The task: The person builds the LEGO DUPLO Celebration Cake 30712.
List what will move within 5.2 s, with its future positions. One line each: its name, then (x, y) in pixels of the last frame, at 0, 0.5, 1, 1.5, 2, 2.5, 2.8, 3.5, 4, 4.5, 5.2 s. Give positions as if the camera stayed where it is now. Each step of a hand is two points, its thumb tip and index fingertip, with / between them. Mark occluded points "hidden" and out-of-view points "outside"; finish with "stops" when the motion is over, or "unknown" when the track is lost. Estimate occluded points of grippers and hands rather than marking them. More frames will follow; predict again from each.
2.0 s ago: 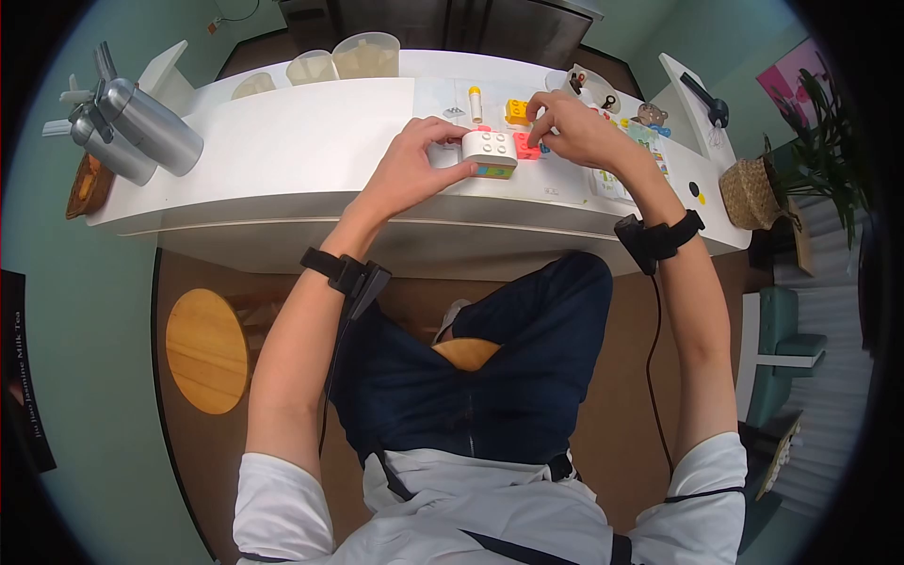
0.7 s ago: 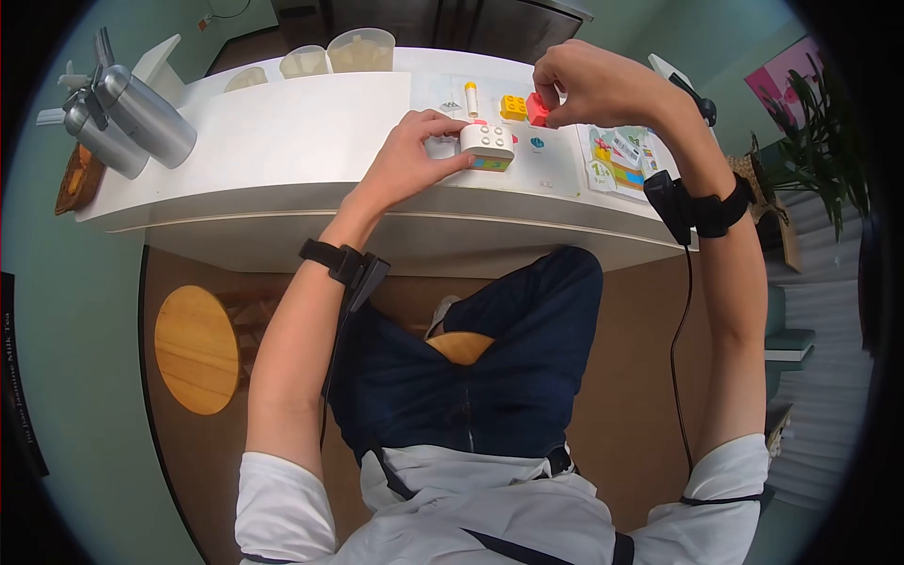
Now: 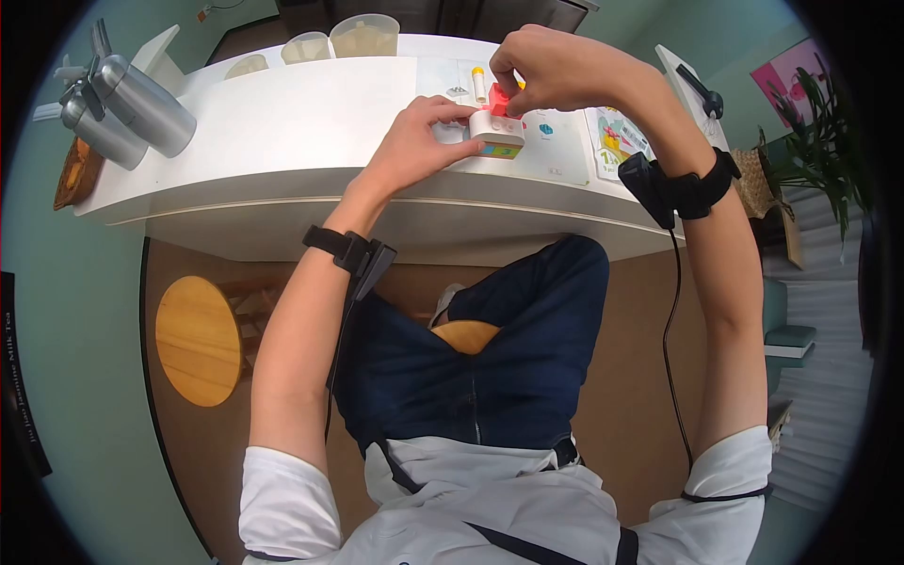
coral pink square brick with number 2: (500, 100) (500, 110) (501, 112) (500, 115) (500, 116) (499, 119) (499, 120) (499, 122) (498, 121) (504, 119) (505, 119)
right hand: (515, 111)/(529, 93) (511, 119)/(527, 102) (517, 122)/(528, 103) (514, 123)/(528, 105) (512, 123)/(527, 108) (514, 123)/(526, 105) (514, 123)/(525, 106) (508, 123)/(513, 112) (504, 121)/(524, 113) (501, 71)/(502, 67) (478, 75)/(480, 67)

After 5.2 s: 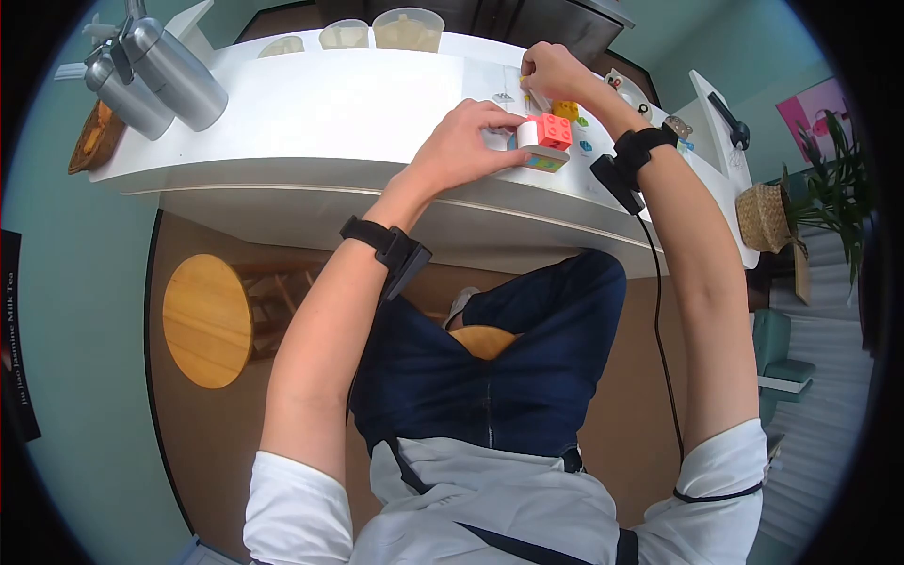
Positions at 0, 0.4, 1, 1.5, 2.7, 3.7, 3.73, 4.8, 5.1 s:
white toy candle with yellow flame: (535, 96) (548, 85) (569, 66) (583, 66) (576, 97) (567, 105) stops
right hand: (525, 82)/(527, 75) (542, 70)/(546, 67) (567, 49)/(564, 41) (582, 51)/(589, 53) (583, 81)/(584, 75) (572, 90)/(573, 83) stops

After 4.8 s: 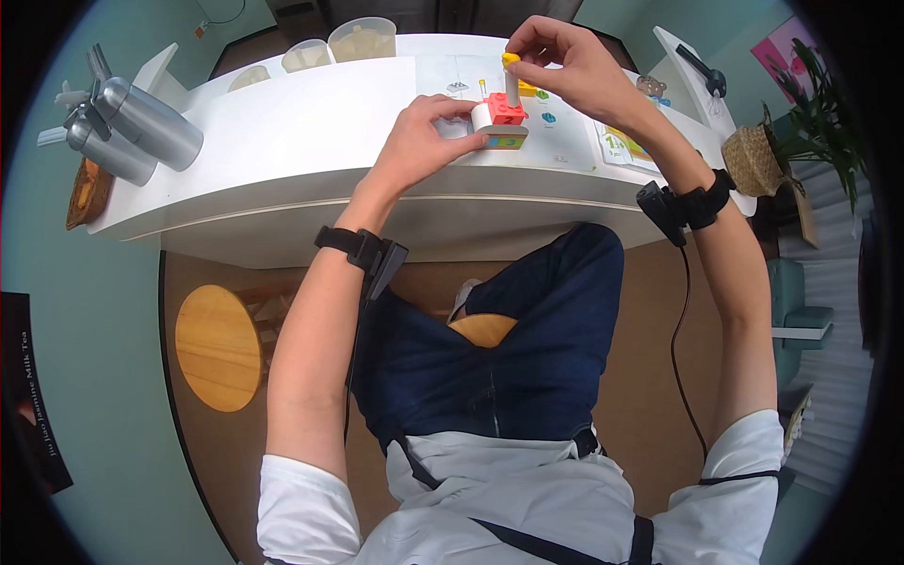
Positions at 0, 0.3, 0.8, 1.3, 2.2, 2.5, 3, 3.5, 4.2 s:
right hand: (511, 65)/(513, 57) (510, 64)/(512, 57) (510, 62)/(517, 58) (515, 66)/(522, 61) (515, 68)/(521, 64) (512, 69)/(519, 64) (513, 73)/(523, 67) (514, 76)/(524, 72) (542, 81)/(544, 70)

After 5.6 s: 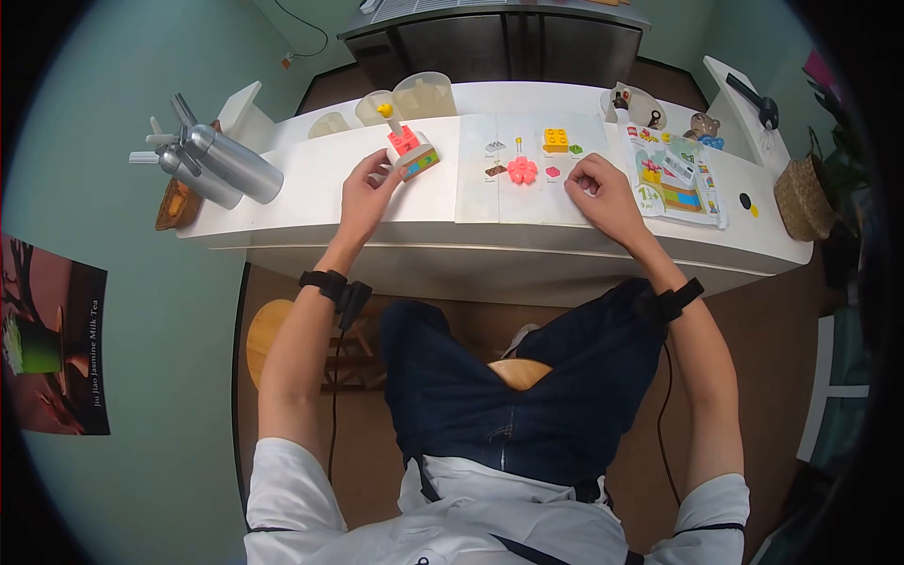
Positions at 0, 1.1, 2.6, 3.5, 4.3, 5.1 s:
white-topped DUPLO cake base with blue and green bricks: (415, 158) (413, 160) (413, 160) (413, 160) (413, 160) (479, 152)
coral pink square brick with number 2: (404, 140) (404, 141) (404, 141) (404, 141) (404, 141) (471, 122)
white toy candle with yellow flame: (391, 119) (393, 119) (393, 119) (393, 119) (393, 119) (463, 92)
pink flower-shaped DUPLO piece: (523, 171) (523, 171) (562, 123) (557, 133) (518, 141) (532, 131)
yellow square DUPLO brick: (555, 140) (555, 140) (555, 140) (555, 140) (519, 154) (531, 146)
left hand: (405, 166)/(391, 151) (501, 179)/(495, 161) (492, 179)/(493, 172) (492, 177)/(492, 170) (418, 168)/(369, 143) (472, 143)/(463, 122)
right hand: (571, 180)/(576, 180) (560, 183)/(565, 173) (562, 133)/(559, 116) (560, 142)/(558, 129) (531, 149)/(529, 132) (542, 143)/(543, 124)

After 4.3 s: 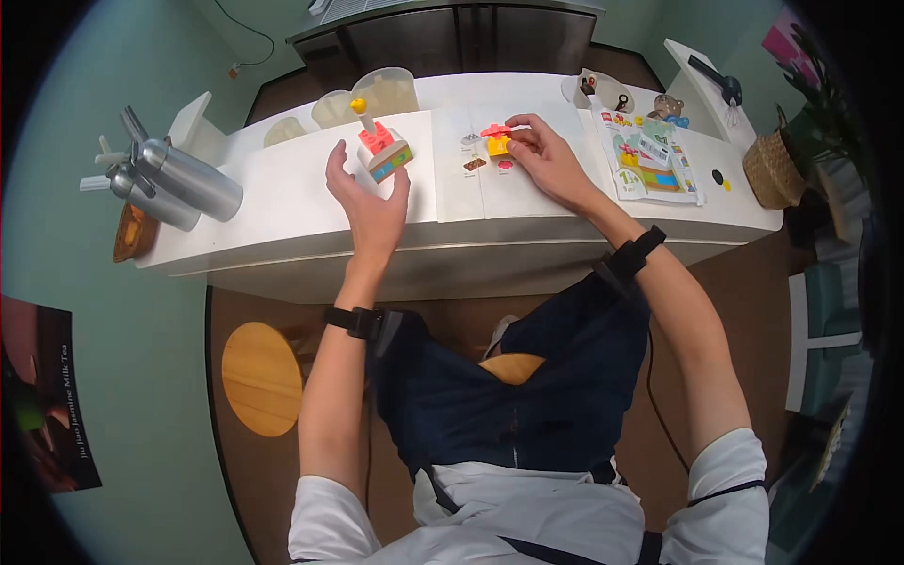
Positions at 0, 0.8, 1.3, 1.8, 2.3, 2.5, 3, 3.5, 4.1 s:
white-topped DUPLO cake base with blue and green bricks: (386, 158) (456, 145) (456, 147) (454, 146) (450, 144) stops
coral pink square brick with number 2: (376, 138) (446, 114) (446, 116) (444, 115) (441, 114) (440, 114) (439, 113) stops
white toy candle with yellow flame: (364, 114) (438, 84) (438, 85) (434, 84) (430, 83) (429, 83) (427, 83) (422, 82) (418, 81)
pink flower-shaped DUPLO piece: (496, 131) (509, 121) (510, 123) (516, 119) (523, 112) (523, 112) (521, 117) (521, 112) (525, 111)
yellow square DUPLO brick: (497, 145) (508, 136) (511, 138) (519, 134) (527, 127) stops
left hand: (394, 167)/(339, 143) (450, 136)/(437, 115) (449, 140)/(434, 119) (447, 140)/(433, 118) (444, 139)/(431, 118) (443, 139)/(430, 117) (443, 139)/(429, 118) (443, 139)/(426, 116) (442, 138)/(421, 116)
right hand: (511, 139)/(507, 122) (522, 133)/(520, 113) (524, 130)/(519, 115) (530, 128)/(526, 109) (536, 121)/(530, 107) stops

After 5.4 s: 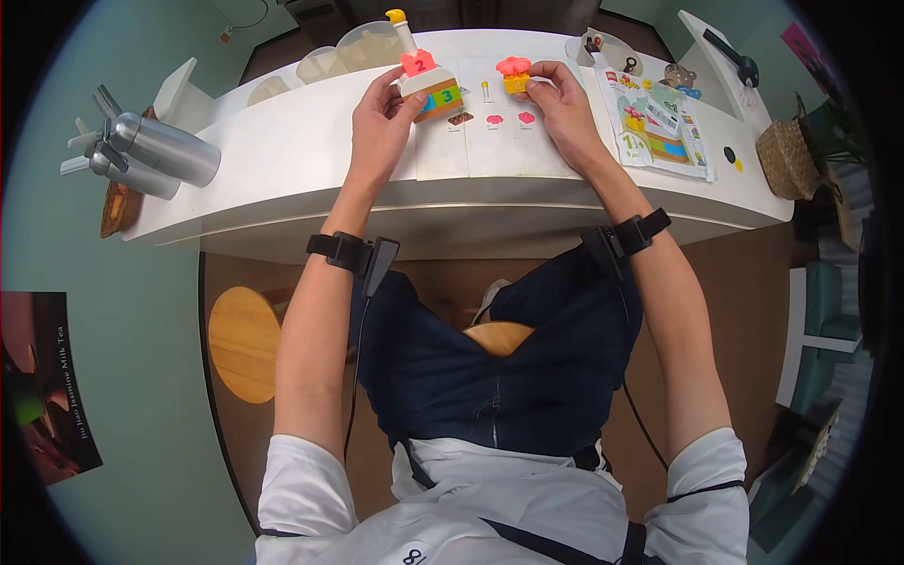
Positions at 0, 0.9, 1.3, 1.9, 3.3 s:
coral pink square brick with number 2: (418, 64) (430, 74) (434, 75) (425, 74) (425, 74)
white toy candle with yellow flame: (403, 31) (424, 46) (432, 47) (422, 45) (422, 45)
pink flower-shaped DUPLO piece: (513, 66) (485, 86) stops
yellow square DUPLO brick: (516, 83) (486, 102) stops
left hand: (424, 92)/(406, 67) (424, 99)/(411, 69) (431, 104)/(416, 75) (359, 82)/(366, 78) (376, 87)/(383, 89)
right hand: (527, 81)/(524, 62) (506, 103)/(500, 79) (507, 98)/(495, 79) (587, 209)/(587, 198) (597, 478)/(591, 458)

